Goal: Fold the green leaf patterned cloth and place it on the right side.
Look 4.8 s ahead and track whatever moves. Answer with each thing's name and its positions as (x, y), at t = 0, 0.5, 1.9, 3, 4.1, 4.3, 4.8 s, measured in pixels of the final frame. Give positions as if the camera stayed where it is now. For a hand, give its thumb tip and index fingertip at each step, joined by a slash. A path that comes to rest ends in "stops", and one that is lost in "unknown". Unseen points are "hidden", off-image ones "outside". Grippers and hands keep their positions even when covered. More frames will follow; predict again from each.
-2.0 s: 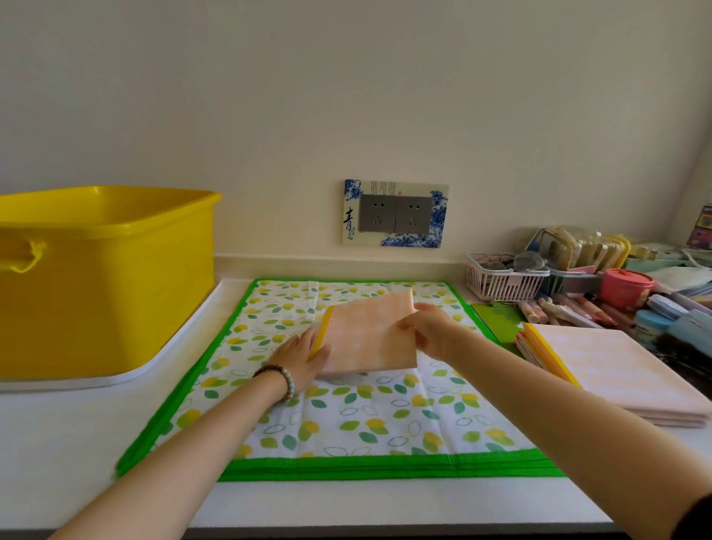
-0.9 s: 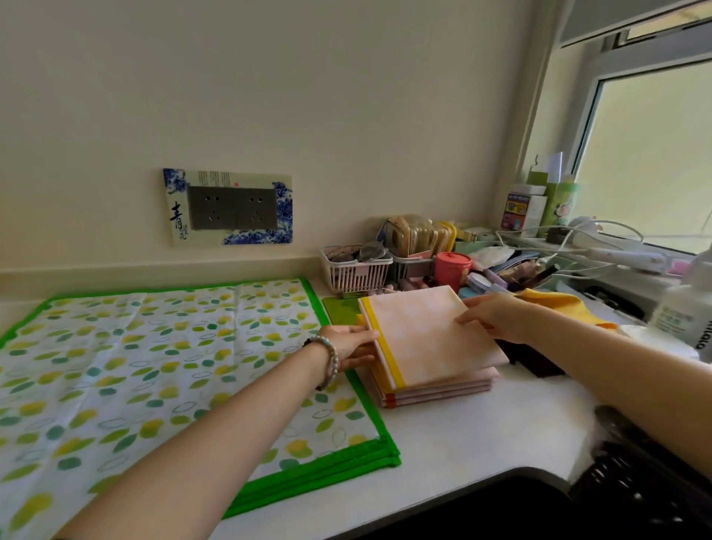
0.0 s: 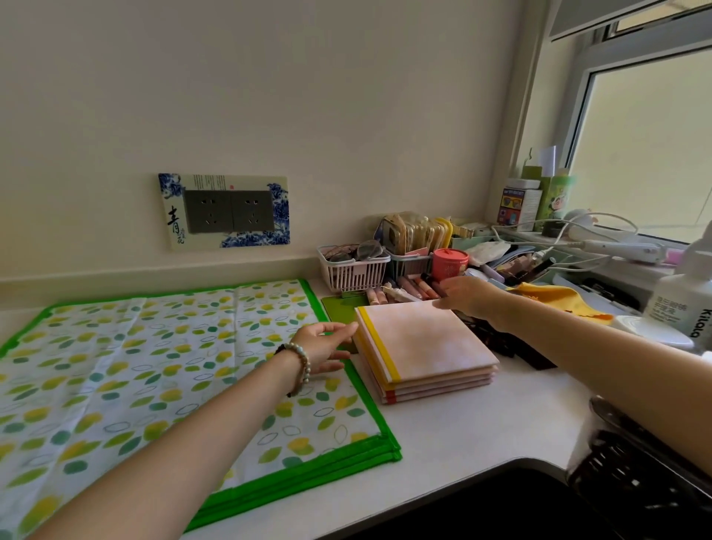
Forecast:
green leaf patterned cloth: (172, 373) (172, 373) (132, 414) (155, 373) (125, 379) stops
left hand: (358, 322)/(349, 327) (217, 412)/(211, 372) (22, 439)/(1, 464) (132, 403)/(133, 373) (127, 424)/(132, 371) stops
right hand: (431, 298)/(435, 294) (244, 395)/(248, 352) (200, 404)/(207, 421) (198, 338)/(202, 330) (278, 359)/(289, 337) (250, 359)/(261, 333) (152, 410)/(164, 373)

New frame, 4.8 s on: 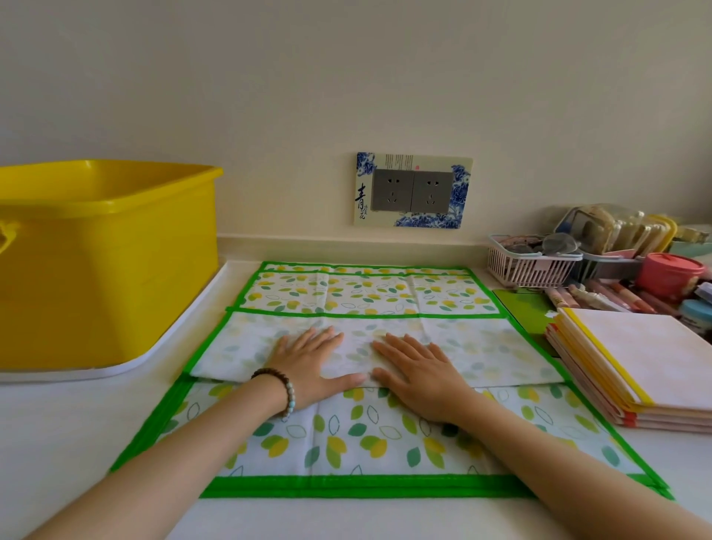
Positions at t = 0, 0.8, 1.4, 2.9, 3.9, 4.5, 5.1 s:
left hand: (364, 378)/(344, 330) (330, 390)/(334, 349) (318, 350)/(321, 358) (355, 344)/(352, 323) (366, 364)/(347, 319) stops
right hand: (374, 368)/(373, 336) (374, 368)/(372, 338) (414, 372)/(398, 353) (414, 309)/(413, 309) (420, 342)/(424, 319) (454, 338)/(457, 319) (371, 351)/(367, 328)

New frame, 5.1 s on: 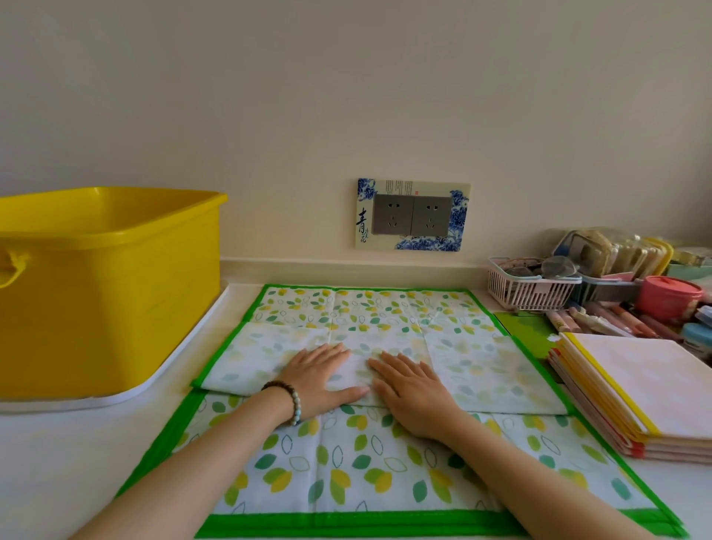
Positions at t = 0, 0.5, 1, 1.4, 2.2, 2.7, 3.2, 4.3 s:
green leaf patterned cloth: (380, 362) (380, 362) (378, 366) (378, 376) (360, 382) (366, 385) (365, 388) (364, 337)
left hand: (369, 391)/(352, 346) (296, 385)/(295, 351) (373, 339)/(362, 325) (378, 341)/(364, 325) (320, 334)/(304, 334) (322, 443)/(331, 393) (312, 504)/(326, 395) (313, 349)/(303, 369)
right hand: (374, 378)/(369, 353) (373, 377)/(367, 352) (376, 382)/(388, 338) (384, 365)/(398, 331) (397, 368)/(418, 327) (433, 377)/(403, 360) (425, 417)/(400, 393) (402, 357)/(408, 365)

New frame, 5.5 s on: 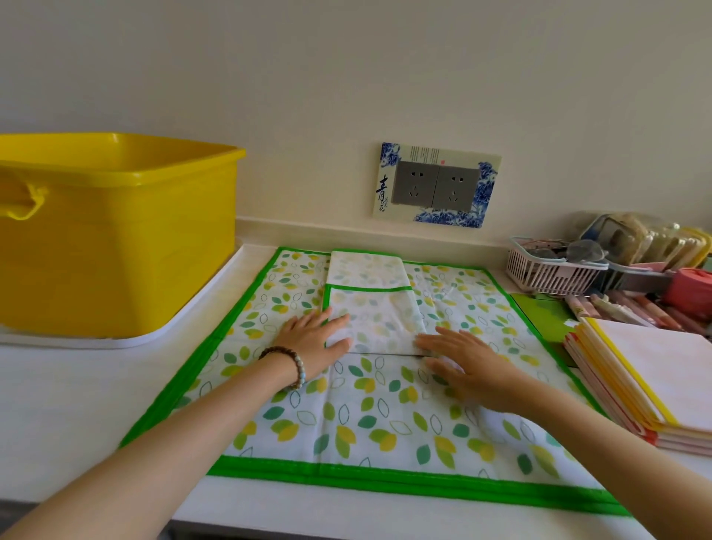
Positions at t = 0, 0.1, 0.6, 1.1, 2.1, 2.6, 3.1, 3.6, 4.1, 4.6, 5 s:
green leaf patterned cloth: (373, 310) (373, 310) (375, 334) (399, 389) (393, 323) stops
left hand: (351, 337)/(350, 312) (354, 336)/(346, 311) (319, 359)/(362, 325) (306, 388)/(396, 383) (358, 308)/(350, 284) (356, 320)/(352, 299) (365, 310)/(349, 305) (362, 306)/(362, 289) (361, 306)/(360, 288) (350, 314)/(327, 302) (349, 323)/(326, 301)
right hand: (424, 358)/(412, 333) (419, 355)/(408, 324) (450, 380)/(429, 372) (441, 438)/(409, 378) (424, 336)/(436, 329) (379, 313)/(376, 296) (394, 324)/(411, 300) (377, 301)/(375, 288) (405, 308)/(419, 289) (423, 319)/(439, 311) (408, 320)/(425, 320)

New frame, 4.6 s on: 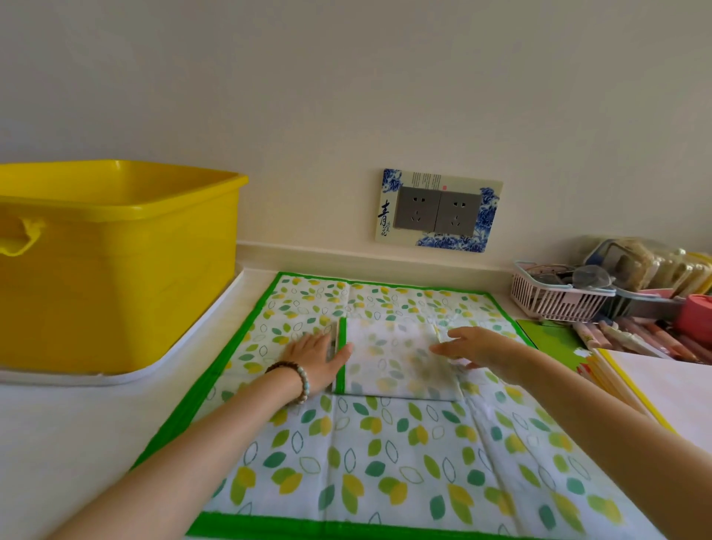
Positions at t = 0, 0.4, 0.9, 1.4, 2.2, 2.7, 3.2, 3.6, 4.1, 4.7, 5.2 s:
green leaf patterned cloth: (392, 359) (393, 355) (477, 314) (698, 344) (705, 410) (698, 401) stops
green leaf patterned cloth: (380, 421) (380, 421) (380, 421) (380, 421) (380, 421) (380, 421) (380, 421) (380, 421) (398, 395) (410, 356) (394, 355)
left hand: (354, 345)/(329, 331) (353, 355)/(328, 330) (420, 302)/(417, 321) (608, 327)/(614, 328) (636, 385)/(625, 381) (612, 355)/(582, 347) (416, 502)/(404, 400) outside/(366, 467) (347, 476)/(333, 479) (350, 286)/(345, 275) (383, 391)/(372, 344)
right hand: (429, 350)/(444, 339) (413, 351)/(430, 350) (496, 306)/(492, 300) outside outside outside (459, 484)/(440, 414) outside/(405, 475) (495, 489)/(483, 501) (473, 306)/(471, 305) (436, 322)/(438, 325)

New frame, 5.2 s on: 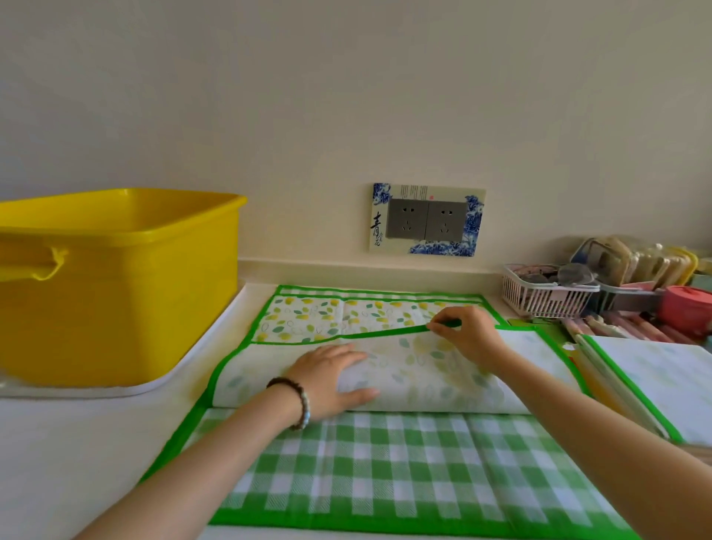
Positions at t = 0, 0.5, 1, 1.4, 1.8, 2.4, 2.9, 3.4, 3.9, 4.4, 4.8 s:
green leaf patterned cloth: (389, 356) (384, 355) (384, 356) (384, 356) (384, 356) (384, 356) (384, 356) (383, 358) (393, 372) (402, 374) (391, 374)
left hand: (378, 389)/(368, 347) (373, 394)/(358, 358) (376, 400)/(359, 356) (378, 399)/(360, 356) (380, 397)/(359, 357) (348, 400)/(341, 363) (344, 404)/(341, 362) (345, 386)/(353, 376) (348, 371)/(315, 391) (345, 312)/(323, 319) (370, 359)/(366, 343)
right hand: (427, 324)/(430, 327) (399, 346)/(396, 339) (414, 381)/(413, 354) (495, 380)/(495, 356) (397, 383)/(394, 355) (391, 394)/(389, 360) (392, 394)/(390, 361) (412, 411)/(398, 382) (454, 386)/(452, 404) (446, 342)/(454, 346) (428, 348)/(431, 349)

